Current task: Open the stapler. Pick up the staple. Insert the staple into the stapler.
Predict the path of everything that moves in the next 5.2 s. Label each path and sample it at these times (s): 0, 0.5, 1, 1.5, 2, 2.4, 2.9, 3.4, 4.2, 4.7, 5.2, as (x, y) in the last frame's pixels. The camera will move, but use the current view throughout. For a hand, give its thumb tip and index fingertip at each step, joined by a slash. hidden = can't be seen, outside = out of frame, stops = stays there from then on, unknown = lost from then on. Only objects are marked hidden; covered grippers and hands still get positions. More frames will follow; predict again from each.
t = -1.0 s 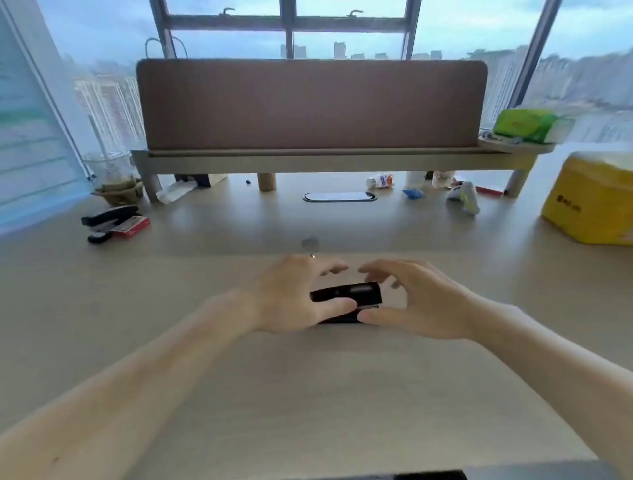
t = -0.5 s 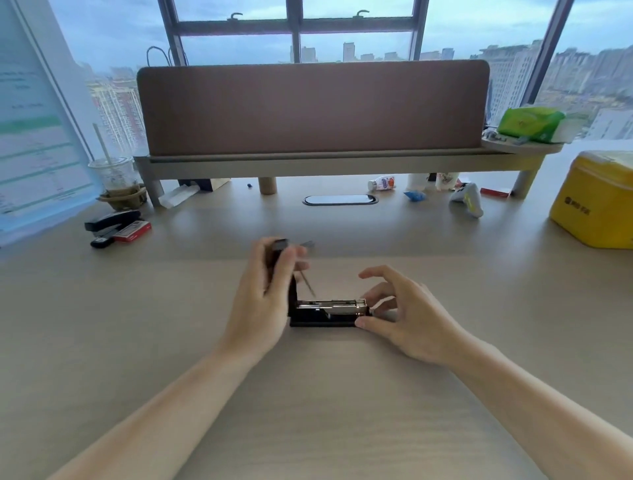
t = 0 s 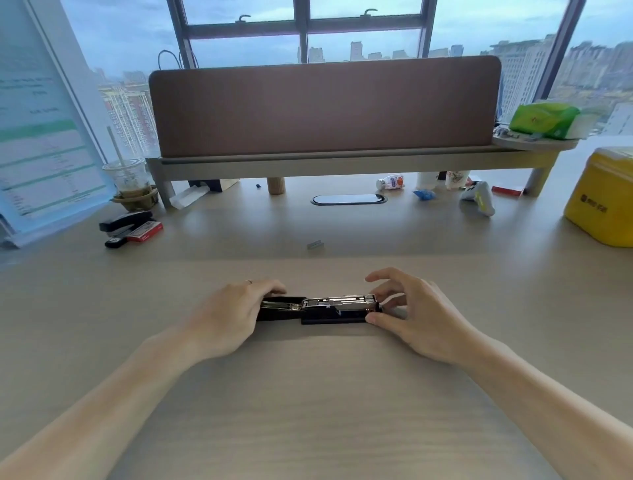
black stapler: (318, 310) (320, 299) (320, 299) (320, 299) (320, 299) (320, 299) (320, 299) (320, 299) (335, 303) (338, 303) (338, 296)
strip of silver staples: (315, 244) (315, 244) (326, 248) (340, 253) (335, 262) (340, 262) (343, 263) (348, 275) (350, 290) (353, 293) hidden
left hand: (257, 294)/(286, 290) (285, 245)/(302, 236) (314, 235)/(322, 229) (335, 258)/(340, 248) (324, 248)/(327, 253) (330, 263)/(331, 262) (338, 269)/(338, 266) (342, 279)/(345, 276) (345, 293)/(348, 290) (345, 298)/(351, 295) (344, 307)/(340, 297)
right hand: (368, 317)/(365, 284) (368, 313)/(365, 283) (369, 312)/(364, 283) (359, 259)/(358, 251) (346, 266)/(347, 264) (344, 272)/(345, 264) (347, 269)/(348, 264) (360, 304)/(361, 294) stops

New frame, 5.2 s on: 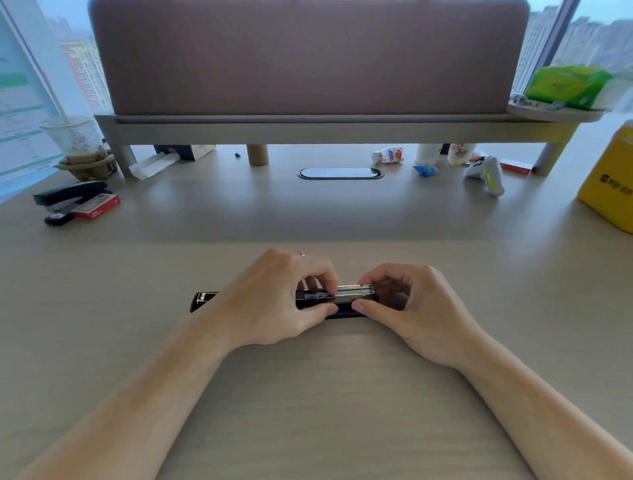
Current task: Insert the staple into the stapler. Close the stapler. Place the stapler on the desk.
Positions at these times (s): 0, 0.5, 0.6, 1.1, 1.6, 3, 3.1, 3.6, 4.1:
black stapler: (331, 300) (307, 302) (301, 304) (310, 306) (336, 300) (330, 299) (321, 285) (296, 181) (301, 175)
left hand: (336, 307)/(332, 294) (274, 320)/(277, 296) (265, 318)/(272, 298) (278, 293)/(295, 245) (347, 300)/(345, 287) (313, 308)/(302, 286) (306, 298)/(294, 280) (286, 194)/(278, 184) (294, 187)/(284, 177)
right hand: (356, 302)/(360, 293) (355, 306)/(360, 300) (353, 306)/(360, 299) (351, 307)/(354, 296) (350, 307)/(352, 297) (381, 250)/(376, 258) (378, 236)/(375, 244) (339, 248)/(339, 232) (337, 245)/(336, 228)

